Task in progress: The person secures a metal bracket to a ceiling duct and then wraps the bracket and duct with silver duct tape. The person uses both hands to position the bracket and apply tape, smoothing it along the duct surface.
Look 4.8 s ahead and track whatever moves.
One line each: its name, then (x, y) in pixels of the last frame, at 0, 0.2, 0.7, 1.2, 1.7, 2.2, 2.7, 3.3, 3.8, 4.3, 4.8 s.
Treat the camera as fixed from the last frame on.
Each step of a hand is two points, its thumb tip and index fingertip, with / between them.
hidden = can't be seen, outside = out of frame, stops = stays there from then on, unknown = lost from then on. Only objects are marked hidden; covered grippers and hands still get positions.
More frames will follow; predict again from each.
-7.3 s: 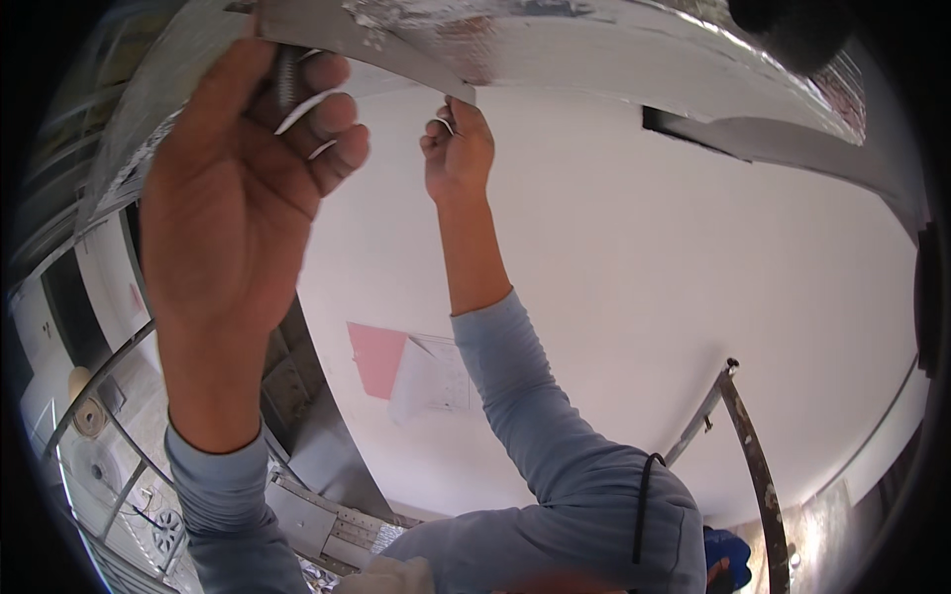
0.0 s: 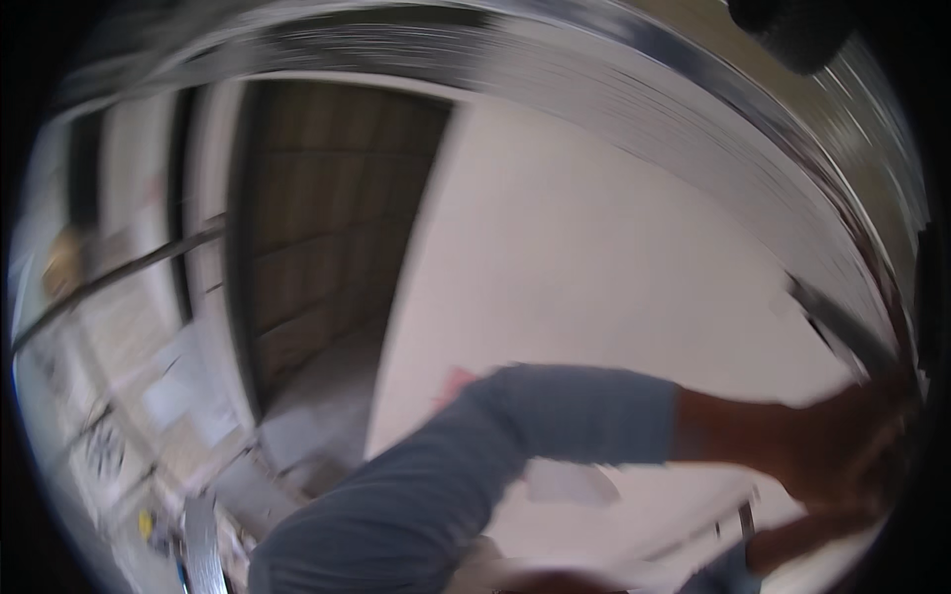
gray metal angle bracket: (847, 330) (870, 345) (876, 359) stops

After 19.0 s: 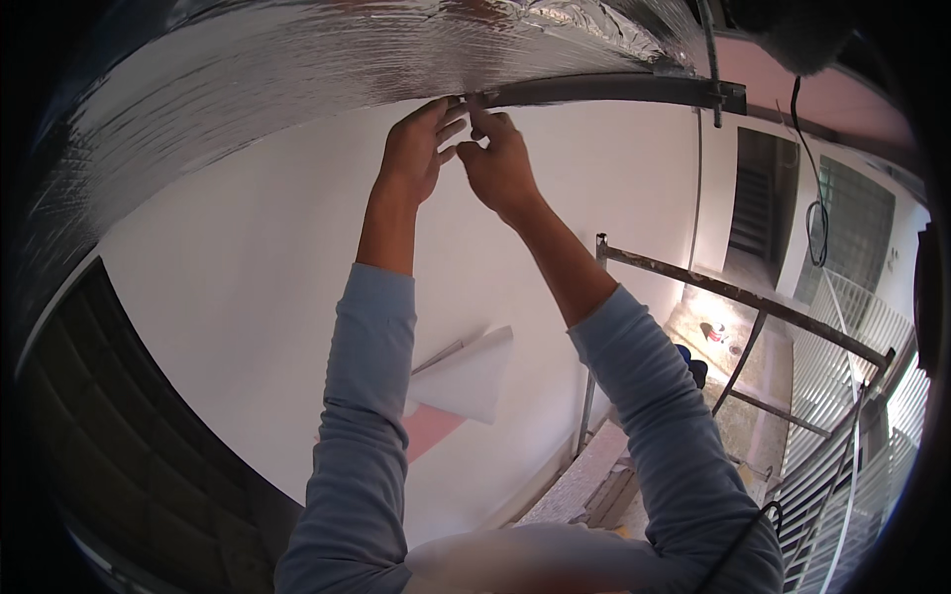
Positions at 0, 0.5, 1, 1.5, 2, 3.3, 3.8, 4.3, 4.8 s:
left hand: (439, 100)/(453, 100) (435, 96)/(458, 99) (435, 95)/(460, 96) (433, 96)/(458, 96) (433, 98)/(459, 98) (440, 99)/(450, 100) (440, 101)/(448, 101) (452, 102)/(453, 98) (466, 88)/(464, 89)
right hand: (463, 149)/(476, 100) (474, 154)/(478, 101) (452, 156)/(453, 108) (465, 159)/(478, 110) (473, 162)/(468, 121) (734, 80)/(714, 76) (733, 80)/(717, 90) (732, 80)/(716, 91) (738, 72)/(723, 84)

